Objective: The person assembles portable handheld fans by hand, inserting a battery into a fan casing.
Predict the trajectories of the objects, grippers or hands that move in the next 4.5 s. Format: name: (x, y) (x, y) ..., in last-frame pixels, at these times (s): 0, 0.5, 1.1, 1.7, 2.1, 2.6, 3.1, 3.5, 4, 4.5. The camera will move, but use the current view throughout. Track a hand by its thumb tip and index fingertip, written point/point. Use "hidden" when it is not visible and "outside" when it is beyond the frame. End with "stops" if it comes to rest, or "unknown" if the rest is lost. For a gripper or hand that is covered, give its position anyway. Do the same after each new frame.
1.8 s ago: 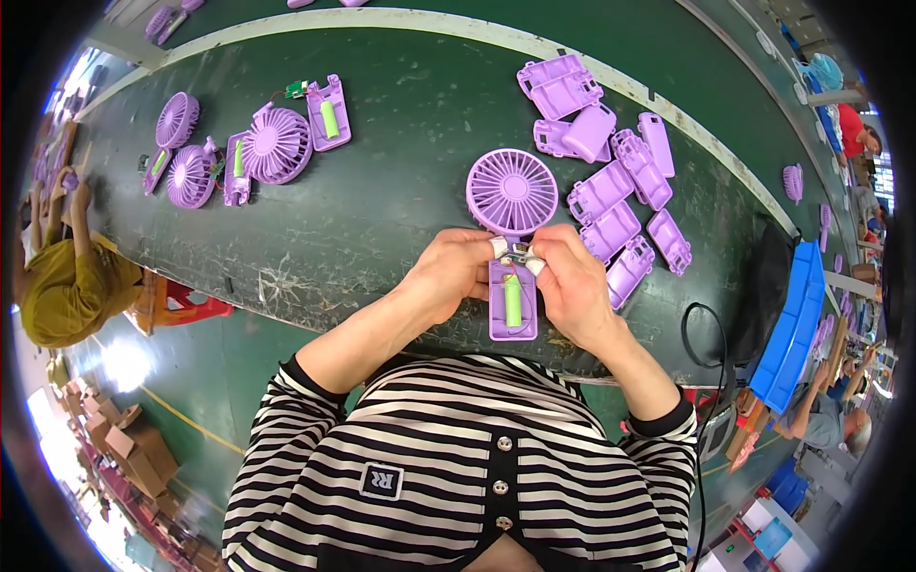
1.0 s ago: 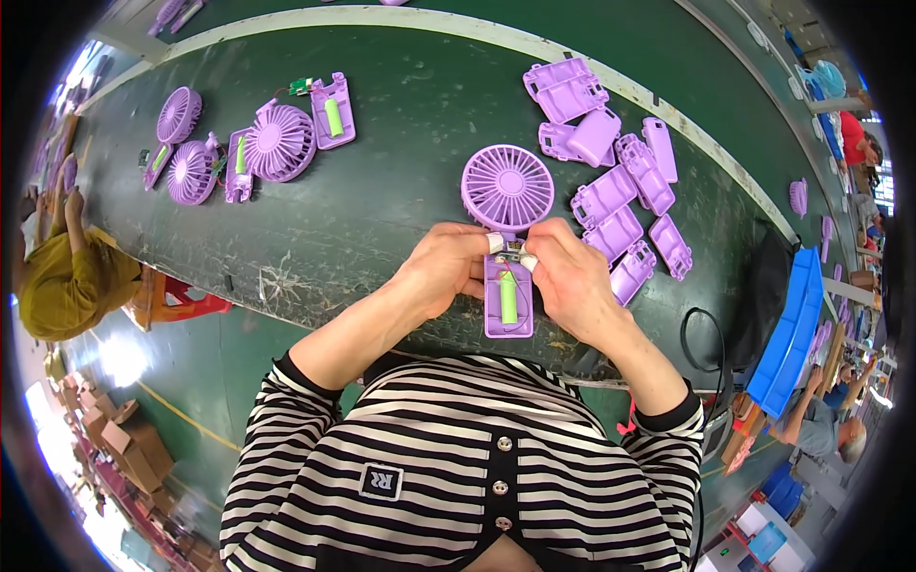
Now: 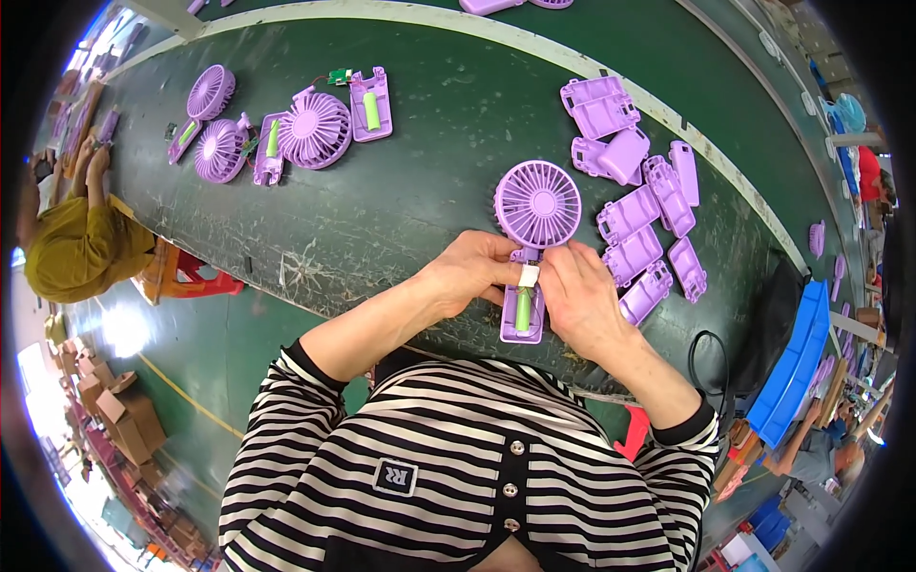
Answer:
purple handle cover: hidden hidden hidden hidden (578, 291) (575, 288) (596, 303) (555, 313) (539, 291) (539, 292)
left hand: (532, 269)/(538, 262) (536, 275)/(544, 267) (537, 266)/(545, 259) (532, 266)/(535, 254) (524, 266)/(531, 262) (530, 270)/(537, 262) (535, 270)/(539, 263) (529, 235)/(542, 259) stops
right hand: (549, 287)/(546, 272) (551, 292)/(550, 279) (552, 282)/(551, 271) (559, 288)/(560, 274) (571, 323)/(598, 296) (570, 321)/(602, 284) (588, 331)/(621, 293) (555, 347)/(585, 300) (537, 322)/(566, 276) (537, 323)/(565, 278)

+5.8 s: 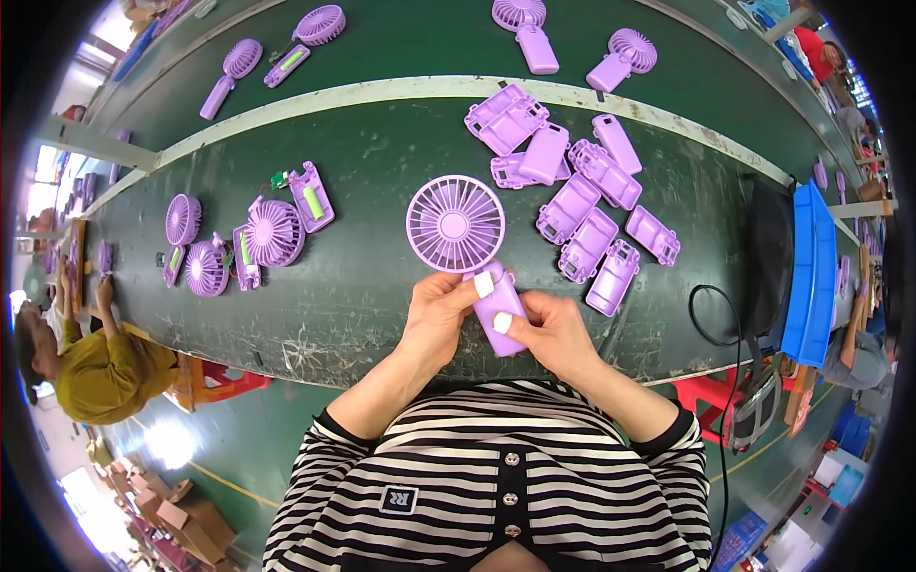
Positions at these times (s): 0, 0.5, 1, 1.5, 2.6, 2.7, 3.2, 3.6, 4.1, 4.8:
purple handheld fan: (471, 259) (474, 261) (486, 260) (466, 255) (501, 267) (495, 260) (489, 244) (494, 218) (505, 227) (423, 237)
purple handle cover: (501, 312) (502, 315) (509, 312) (503, 304) (520, 315) (516, 307) (511, 298) (517, 272) (524, 286) (459, 292)
purple handle cover: (494, 124) (494, 124) (494, 124) (494, 124) (494, 124) (494, 124) (494, 124) (494, 124) (494, 124) (507, 105)
left hand: (485, 276)/(494, 266) (488, 282)/(497, 267) (505, 299)/(511, 270) (492, 304)/(502, 262) (510, 297)/(519, 276) (504, 286)/(513, 270) (507, 283)/(513, 254) (505, 262)/(512, 234) (511, 278)/(522, 239) (440, 268)/(444, 237)
right hand: (497, 320)/(508, 324) (492, 324)/(500, 315) (498, 320)/(500, 304) (491, 325)/(507, 302) (503, 320)/(509, 293) (496, 313)/(503, 283) (499, 307)/(497, 281) (504, 282)/(498, 260) (517, 294)/(499, 277) (463, 143)/(487, 103)

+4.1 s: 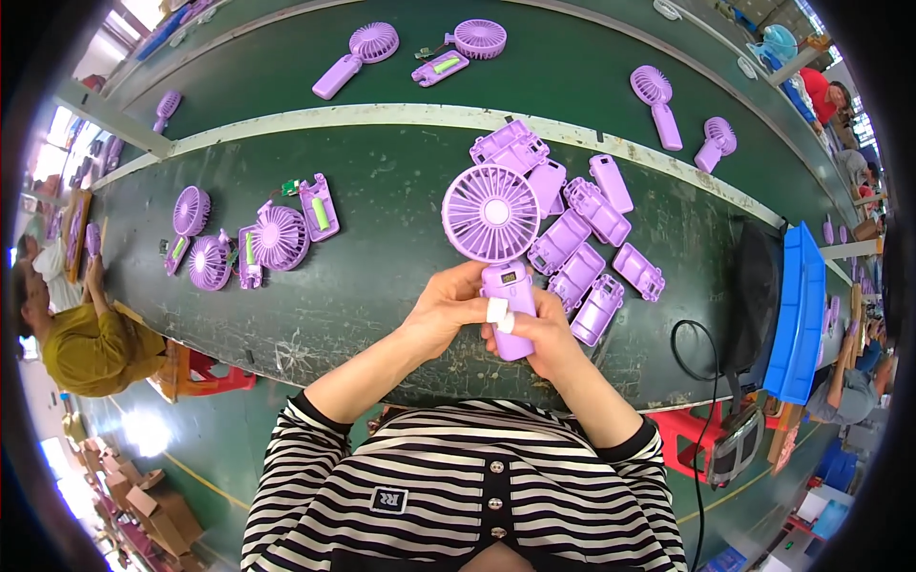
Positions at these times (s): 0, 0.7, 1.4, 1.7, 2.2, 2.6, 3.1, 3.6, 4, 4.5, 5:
purple handheld fan: (498, 255) (421, 257) (483, 276) (504, 297) (543, 363) (545, 379) (530, 343) (514, 323) (479, 295) (488, 295) (491, 298)
purple handle cover: (511, 310) (443, 308) (491, 324) (505, 345) (520, 411) (521, 419) (521, 396) (516, 380) (511, 351) (589, 323) (589, 323)
purple handle cover: (597, 309) (597, 309) (626, 348) (638, 326) stops
purple handle cover: (560, 242) (560, 242) (629, 288) (641, 274) stops
purple handle cover: (545, 186) (554, 186) (662, 244) stops
purple handle cover: (498, 152) (514, 139) (631, 200) stops
purple handle cover: (522, 144) (542, 144) (649, 219) stops
left hand: (500, 303)/(514, 267) (435, 287)/(440, 259) (492, 307)/(501, 291) (509, 325)/(520, 311) (523, 419)/(548, 391) (522, 430)/(546, 401) (523, 412)/(536, 368) (509, 387)/(523, 340) (493, 352)/(499, 309) (484, 327)/(496, 307) (484, 318)/(494, 309)
right hand: (504, 317)/(489, 301) (467, 172)/(493, 136) (548, 316)/(566, 275) (575, 312)/(586, 277) (553, 310)/(545, 293) (583, 317)/(576, 323) (576, 333)/(590, 301) (512, 367)/(518, 343) (503, 335)/(520, 317) (543, 324)/(555, 296) (516, 329)/(513, 316)

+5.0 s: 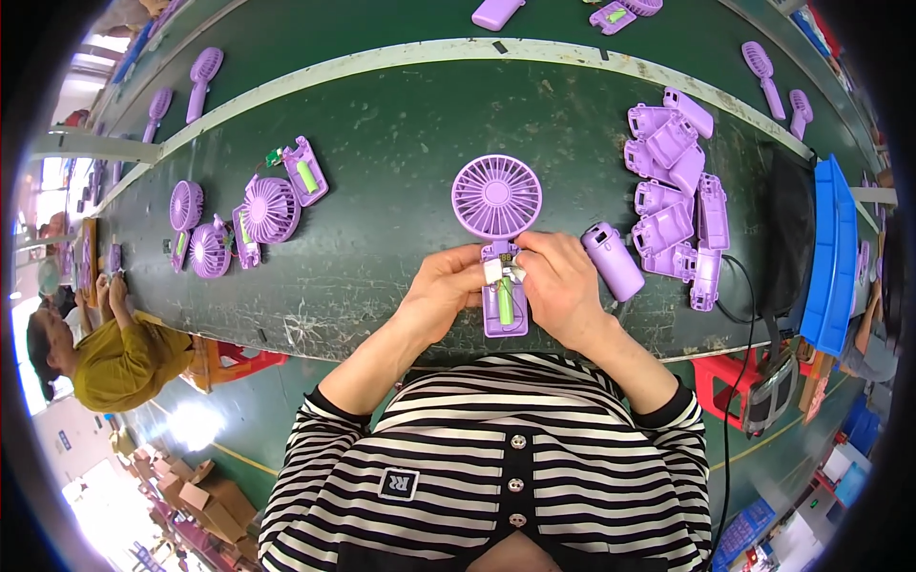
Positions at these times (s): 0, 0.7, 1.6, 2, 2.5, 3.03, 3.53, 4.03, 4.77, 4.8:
right hand: (531, 273)/(525, 258) (524, 274)/(522, 260) (522, 267)/(521, 252) (527, 264)/(523, 250) (530, 264)/(522, 252) (544, 274)/(548, 253) (603, 287)/(617, 250) (542, 299)/(520, 270) (610, 296)/(629, 259) (612, 296)/(632, 259)

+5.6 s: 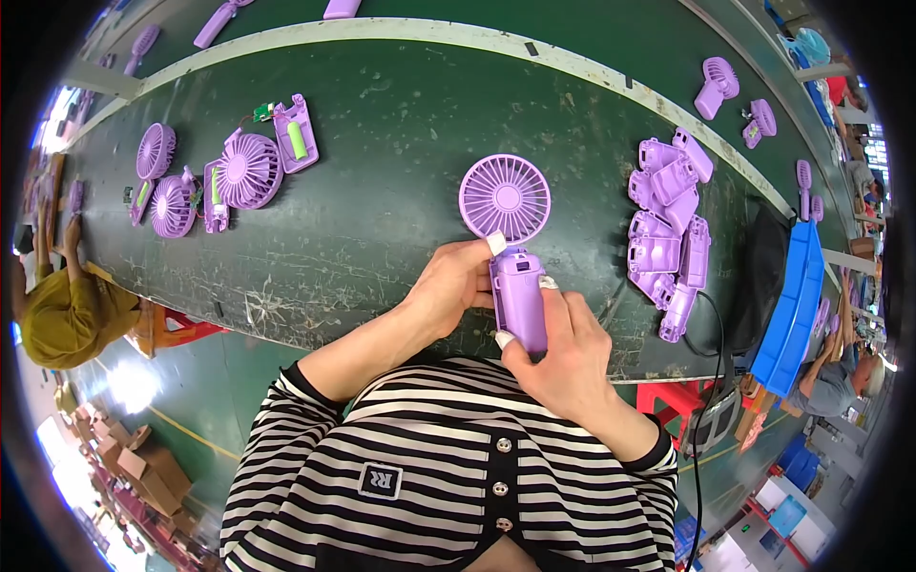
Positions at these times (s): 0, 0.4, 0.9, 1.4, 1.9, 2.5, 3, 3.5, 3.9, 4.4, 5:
purple handheld fan: (507, 240) (491, 242) (478, 241) (501, 241) (514, 240) (516, 237) (515, 239) (513, 237) (504, 239) (498, 239) (491, 236)
purple handle cover: (521, 300) (549, 289) (596, 259) stops
purple handle cover: (654, 255) (654, 255) (647, 258) (530, 383) (558, 324) (526, 291) (521, 290) (520, 290) (513, 294) (506, 295) (506, 295)
left hand: (498, 234)/(517, 255) (501, 241)/(512, 253) (499, 260)/(510, 257) (512, 257)/(520, 255) (510, 246)/(519, 257) (497, 223)/(522, 247) (495, 222)/(522, 246) (522, 241)/(525, 252) (515, 244)/(519, 250) (513, 245)/(516, 251) (526, 260)/(540, 256)
right hand: (519, 339)/(545, 291) (540, 323)/(573, 279) (663, 267)/(659, 235) (565, 382)/(555, 360) (569, 375)/(572, 322) (520, 323)/(546, 280) (514, 323)/(538, 275) (510, 323)/(536, 276) (523, 311)/(547, 298) (517, 301)/(516, 325) (500, 303)/(504, 285)

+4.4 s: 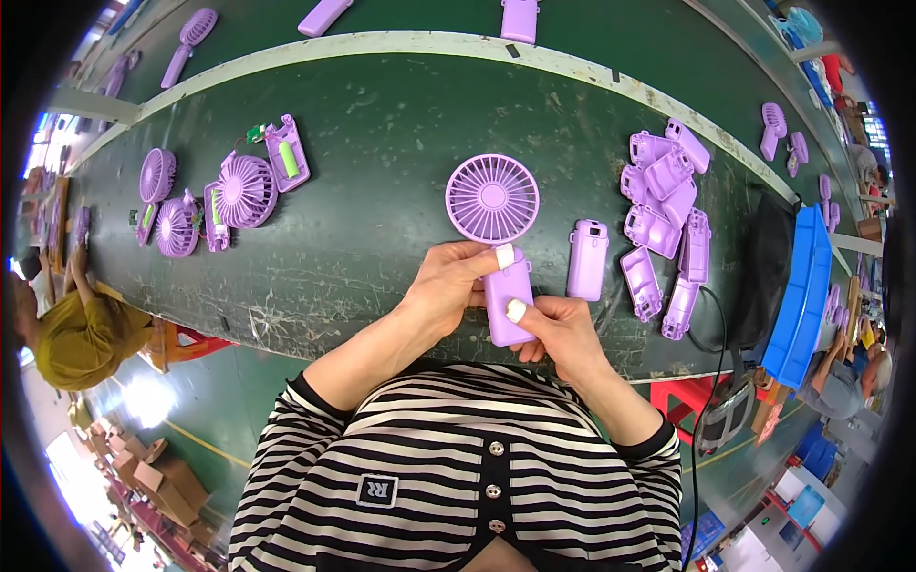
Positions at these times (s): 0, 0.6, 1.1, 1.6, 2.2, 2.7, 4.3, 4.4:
purple handheld fan: (498, 243) (490, 240) (495, 227) (499, 192) outside outside stops
purple handle cover: (508, 299) (509, 299) (509, 283) (496, 252) (377, 9) (417, 2) stops
purple fan head with wired battery casing: (246, 190) (246, 190) (246, 190) (246, 190) (246, 190) (246, 190) (620, 265) (646, 237)
left hand: (503, 250)/(509, 256) (514, 265)/(530, 260) (516, 271)/(526, 252) (505, 227)/(518, 206) outside (267, 224)/(246, 149) (472, 237)/(477, 201) (493, 255)/(480, 236)
right hand: (510, 306)/(512, 330) (493, 309)/(498, 291) (501, 299)/(499, 280) (496, 283)/(480, 267) (505, 330)/(495, 303) (559, 274)/(550, 258) (622, 294)/(668, 233) (654, 241)/(693, 191)

